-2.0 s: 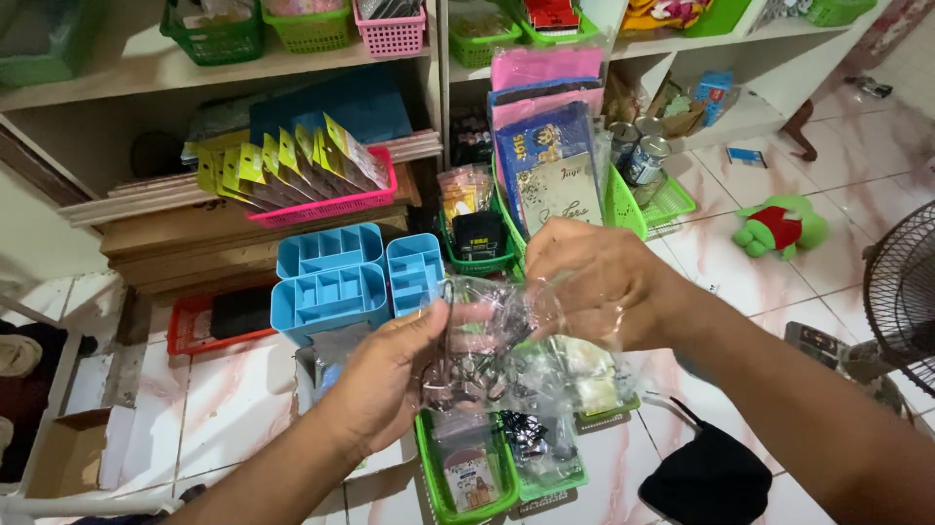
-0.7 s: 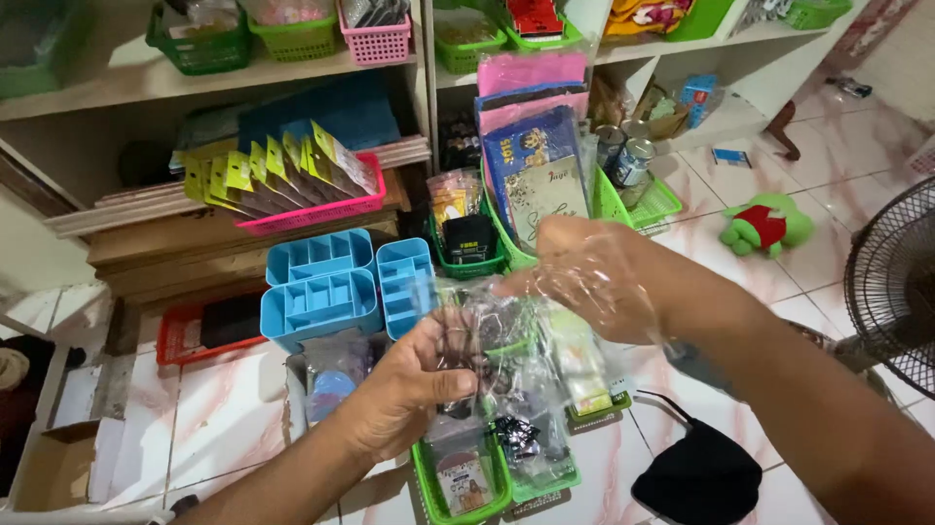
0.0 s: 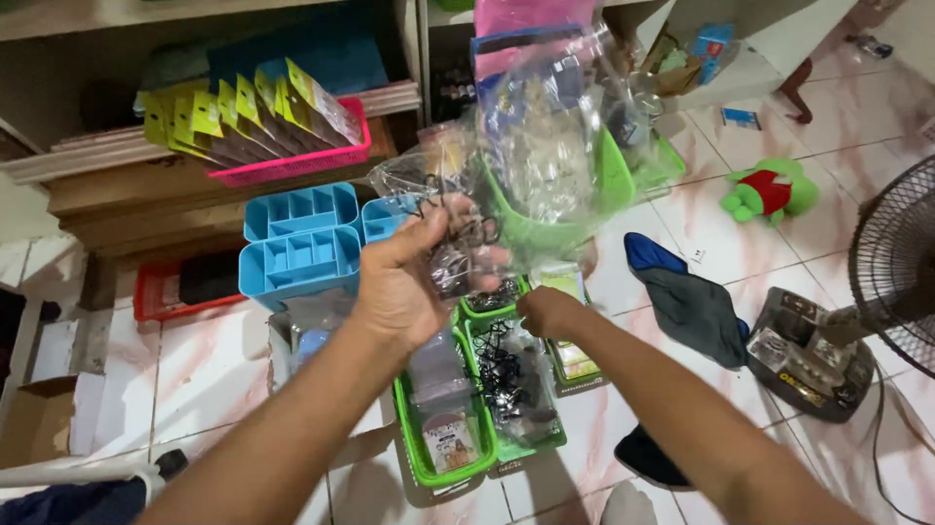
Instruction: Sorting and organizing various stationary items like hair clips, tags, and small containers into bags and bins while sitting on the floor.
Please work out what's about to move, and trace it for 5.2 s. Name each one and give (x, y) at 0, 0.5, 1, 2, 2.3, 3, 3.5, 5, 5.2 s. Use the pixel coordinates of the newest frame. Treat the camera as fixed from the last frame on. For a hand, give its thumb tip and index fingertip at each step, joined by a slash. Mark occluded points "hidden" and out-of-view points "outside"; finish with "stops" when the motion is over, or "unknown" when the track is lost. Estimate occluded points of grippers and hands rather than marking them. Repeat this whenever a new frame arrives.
clear plastic bag of black cords: (482, 190) (477, 219) (469, 218) (447, 185) (447, 188) (458, 188) (482, 228) (481, 223) (482, 221)
black cord loop: hidden hidden (510, 328) (564, 181) (567, 162) (570, 161) (583, 183) (516, 216) (494, 211)
left hand: (434, 216)/(464, 209) (439, 233)/(461, 229) (430, 231)/(449, 228) (401, 214)/(422, 209) (399, 209)/(422, 205) (408, 208)/(431, 207) (447, 223)/(464, 216) (408, 205)/(468, 206) (406, 201)/(468, 203)
right hand: (527, 326)/(523, 318) (511, 339)/(492, 328) (510, 325)/(506, 317) (574, 148)/(570, 148) (556, 158)/(560, 133) (580, 136)/(552, 122) (565, 180)/(537, 170) (500, 227)/(496, 218) (503, 215)/(494, 202)

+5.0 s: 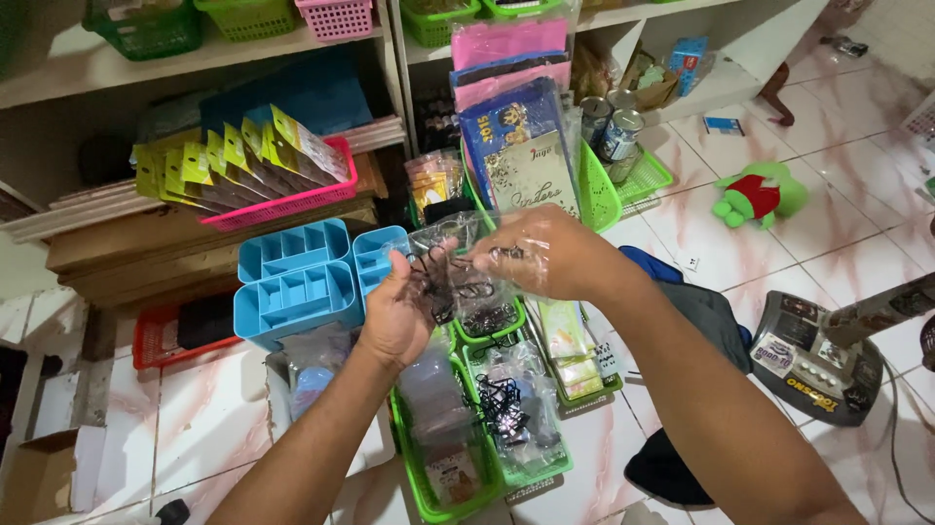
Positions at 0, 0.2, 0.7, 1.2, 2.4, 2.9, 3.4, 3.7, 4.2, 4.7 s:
clear plastic bag of black cords: (465, 262) (465, 261) (468, 259) (475, 268) (459, 278) (389, 261) (422, 263) (428, 265) (441, 263) (459, 275)
black cord loop: (497, 255) (475, 252) (483, 245) hidden hidden hidden hidden hidden hidden hidden
black cord loop: hidden hidden hidden hidden hidden hidden hidden (503, 286) (540, 231) (502, 238)
left hand: (391, 250)/(451, 245) (388, 247)/(451, 242) (382, 241)/(456, 230) (398, 242)/(463, 231) (428, 290)/(458, 277) (334, 294)/(375, 269) (362, 292)/(405, 272) (368, 289)/(410, 270) (381, 282)/(422, 265) (403, 285)/(442, 270)
right hand: (482, 268)/(478, 257) (483, 256)/(474, 243) (491, 233)/(485, 227) (487, 272)/(490, 259) (547, 257)/(498, 246) (512, 329)/(512, 324) (500, 340)/(497, 331) (507, 274)/(505, 275) (554, 198)/(554, 204) (525, 205)/(516, 206)

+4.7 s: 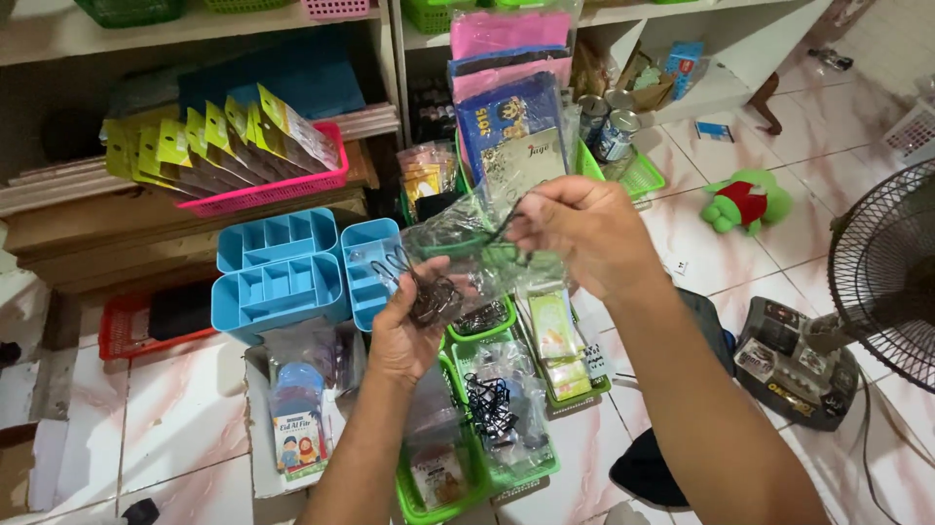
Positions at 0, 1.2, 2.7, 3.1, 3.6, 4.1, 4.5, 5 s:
clear plastic bag of black cords: (460, 270) (460, 288) (412, 268) (410, 272) (408, 269) (408, 266) (425, 273) (424, 267)
black cord loop: (511, 233) (471, 287) hidden hidden hidden hidden hidden hidden
tangled bunch of black cord loops: hidden hidden hidden (489, 398) (486, 369) (539, 229) (538, 219) (514, 221)
left hand: (402, 278)/(443, 264) (427, 282)/(466, 280) (379, 282)/(400, 263) (376, 286)/(399, 270) (374, 284)/(397, 265) (367, 285)/(390, 263) (394, 288)/(414, 262) (387, 284)/(409, 256)
right hand: (538, 199)/(528, 200) (494, 282)/(465, 263) (503, 267)/(500, 264) (493, 395)/(503, 387) (507, 355)/(507, 356) (575, 225)/(569, 217) (579, 224)/(573, 213) (547, 238)/(550, 232)

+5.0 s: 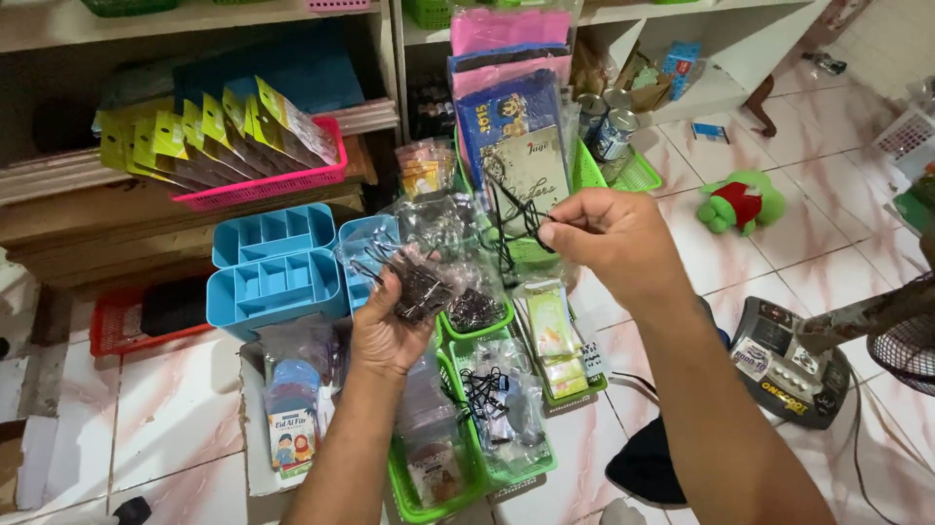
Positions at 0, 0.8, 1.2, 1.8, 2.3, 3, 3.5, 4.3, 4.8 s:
clear plastic bag of black cords: (424, 262) (446, 271) (433, 229) (420, 135) (453, 223) (453, 232) (461, 224) (468, 233) (454, 221)
tangled bunch of black cord loops: (514, 216) (489, 248) (551, 112) outside (593, 184) (551, 202) (556, 208) (531, 247) (536, 199)
left hand: (387, 279)/(408, 252) (408, 287)/(437, 268) (390, 253)/(425, 220) (365, 156)/(408, 127) (423, 260)/(442, 203) (449, 258)/(467, 210) (436, 253)/(455, 214) (445, 262)/(461, 224) (401, 255)/(437, 222)
right hand: (547, 233)/(549, 227) (513, 220)/(512, 226) (583, 156)/(568, 111) outside (619, 203)/(599, 175) (522, 204)/(512, 143) (536, 252)/(517, 123) (536, 222)/(544, 219) (568, 176)/(571, 175)

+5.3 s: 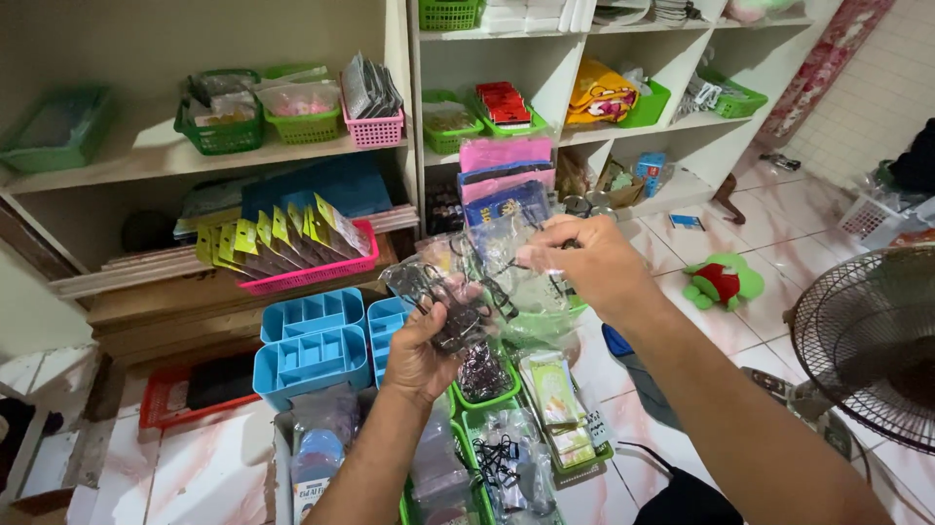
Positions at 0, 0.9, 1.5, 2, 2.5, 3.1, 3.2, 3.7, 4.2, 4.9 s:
clear plastic bag of black cords: (467, 292) (463, 300) (465, 300) (497, 310) (508, 324) (511, 311) (512, 309) (514, 294) (467, 284) (452, 285)
tangled bunch of black cord loops: (511, 280) (531, 278) (555, 272) (621, 295) (546, 303) (521, 286) (521, 284) (534, 283) hidden hidden
left hand: (438, 307)/(457, 280) (460, 298)/(473, 274) (423, 304)/(459, 283) (463, 316)/(491, 292) (483, 324)/(506, 302) (467, 312)/(504, 291) (465, 310)/(502, 287) (495, 313)/(506, 276) (426, 290)/(465, 277) (409, 292)/(445, 277)
right hand: (525, 259)/(521, 259) (501, 283)/(508, 240) (529, 265)/(529, 271) (596, 219)/(573, 258) (526, 271)/(531, 264) (526, 285)/(527, 280) (533, 288)/(533, 278) (574, 269)/(560, 259) (600, 217)/(590, 226) (482, 500)/(471, 466)

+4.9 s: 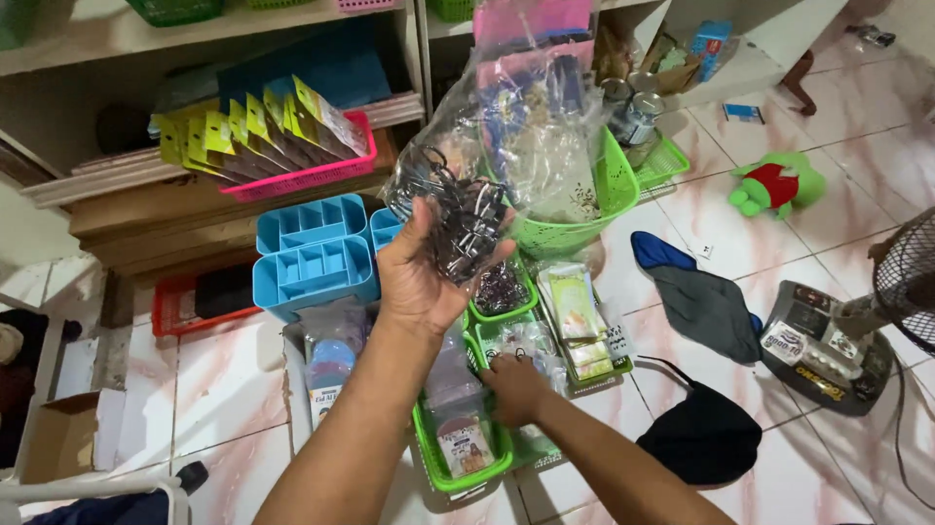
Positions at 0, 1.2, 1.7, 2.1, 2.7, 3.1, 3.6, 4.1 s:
clear plastic bag of black cords: (467, 193) (470, 189) (487, 196) (489, 214) (470, 211) (475, 212) (479, 213) (504, 246)
black cord loop: hidden (596, 200) (656, 131) hidden hidden hidden hidden hidden
black cord loop: hidden hidden hidden hidden hidden (533, 418) (599, 235) (645, 250)
left hand: (412, 202)/(459, 181) (412, 203)/(462, 186) (433, 205)/(477, 184) (444, 221)/(477, 190) (418, 212)/(469, 198) (430, 217)/(467, 197) (435, 218)/(467, 192) (471, 253)/(499, 212)
right hand: (497, 411)/(487, 379) (599, 217)/(603, 192) (649, 163)/(609, 91) (629, 150)/(609, 134) (552, 374)/(548, 369) (533, 408)/(540, 403) (592, 222)/(589, 215) (633, 251)/(637, 251)

